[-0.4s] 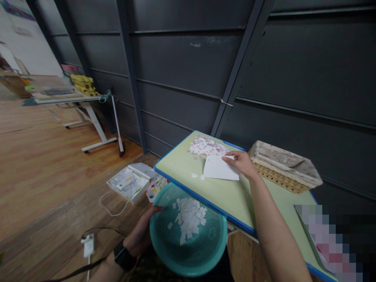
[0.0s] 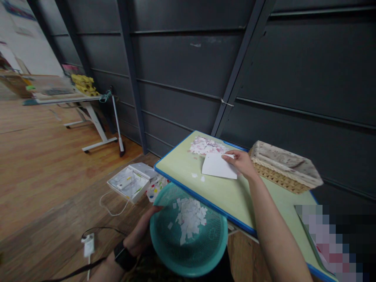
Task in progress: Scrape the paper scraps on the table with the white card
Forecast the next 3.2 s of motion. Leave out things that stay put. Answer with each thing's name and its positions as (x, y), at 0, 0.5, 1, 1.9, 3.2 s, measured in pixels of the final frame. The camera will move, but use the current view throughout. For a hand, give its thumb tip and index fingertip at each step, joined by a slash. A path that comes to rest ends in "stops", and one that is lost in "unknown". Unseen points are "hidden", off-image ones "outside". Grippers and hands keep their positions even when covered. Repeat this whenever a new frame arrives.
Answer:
white card: (219, 165) (220, 166) (217, 164) (197, 175) (218, 165)
right hand: (223, 156)/(224, 156) (223, 157)/(224, 156) (223, 157)/(225, 156) (206, 171)/(209, 169) (221, 165)/(227, 167)

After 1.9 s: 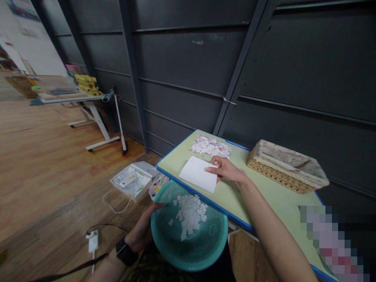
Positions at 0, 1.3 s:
white card: (199, 174) (220, 163)
right hand: (207, 170)/(211, 167) (223, 164)/(230, 166)

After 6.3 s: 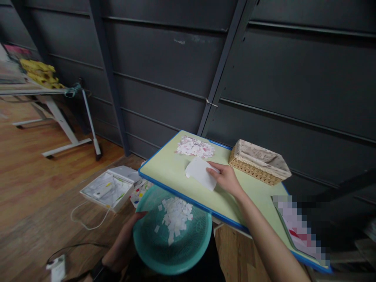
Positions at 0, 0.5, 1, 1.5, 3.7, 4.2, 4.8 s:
white card: (201, 172) (197, 169) (187, 183) (180, 196) (201, 152) (201, 155) (201, 157)
teal plastic colander: hidden (168, 228) (171, 229) (169, 232) (185, 237) (182, 236) (181, 236)
pile of paper scraps: (194, 147) (194, 147) (194, 147) (194, 147) (186, 143) stops
right hand: (209, 169)/(204, 164) (204, 165)/(200, 160) (196, 177)/(190, 171) (199, 210)/(186, 200) (208, 148)/(207, 146) stops

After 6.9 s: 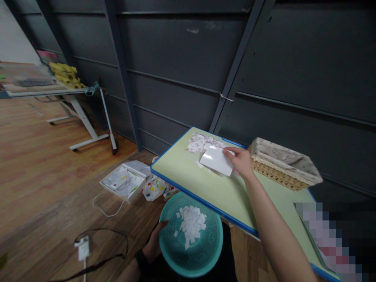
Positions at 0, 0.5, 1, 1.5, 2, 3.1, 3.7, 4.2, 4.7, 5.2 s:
white card: (217, 160) (221, 162) (229, 162) (234, 166) (225, 169) (213, 166) (218, 171) (206, 182) (215, 163) (217, 158)
teal plastic colander: (191, 234) (191, 234) (191, 234) (192, 239) (193, 239) (192, 239) (192, 241) (193, 242) (188, 232) (189, 236)
left hand: (170, 221)/(177, 219) (170, 221)/(177, 219) (171, 222)/(177, 220) (171, 222)/(177, 223) (170, 217)/(174, 217) (166, 213)/(172, 216) (166, 214)/(171, 217) (167, 215)/(172, 217) (162, 212)/(167, 213) (165, 213)/(168, 215)
right hand: (226, 151)/(223, 150) (228, 151)/(225, 152) (236, 152)/(233, 152) (237, 156)/(235, 157) (229, 158)/(227, 159) (219, 163)/(222, 163) (224, 168)/(226, 167) (214, 180)/(213, 179) (221, 161)/(223, 163) (227, 154)/(222, 155)

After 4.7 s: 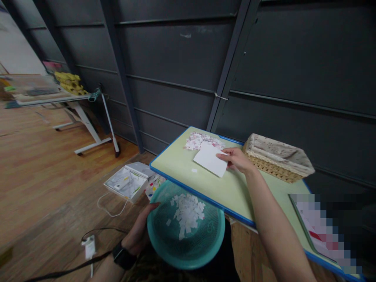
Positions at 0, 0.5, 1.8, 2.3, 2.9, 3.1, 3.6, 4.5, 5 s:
white card: (211, 159) (212, 154) (221, 162) (223, 160) (221, 161) (215, 166) (208, 169) (224, 149) (218, 147)
right hand: (216, 156)/(218, 159) (221, 150)/(218, 151) (226, 154)/(224, 155) (227, 153)/(225, 154) (226, 157)/(227, 159) (219, 162)/(223, 161) (212, 164)/(218, 164) (231, 144)/(231, 144) (227, 146)/(225, 144)

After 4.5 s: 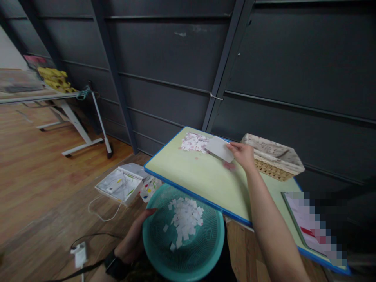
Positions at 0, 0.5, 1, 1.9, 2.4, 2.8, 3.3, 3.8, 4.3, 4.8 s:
white card: (219, 149) (214, 148) (211, 149) (212, 149) (213, 149) (215, 149) (217, 150) (214, 151) (217, 150) (217, 154)
right hand: (227, 145)/(226, 144) (223, 146)/(221, 145) (218, 149)/(217, 148) (218, 149)/(217, 146) (219, 148)/(217, 145) (222, 147)/(220, 145) (224, 147)/(222, 145) (221, 147)/(219, 146) stops

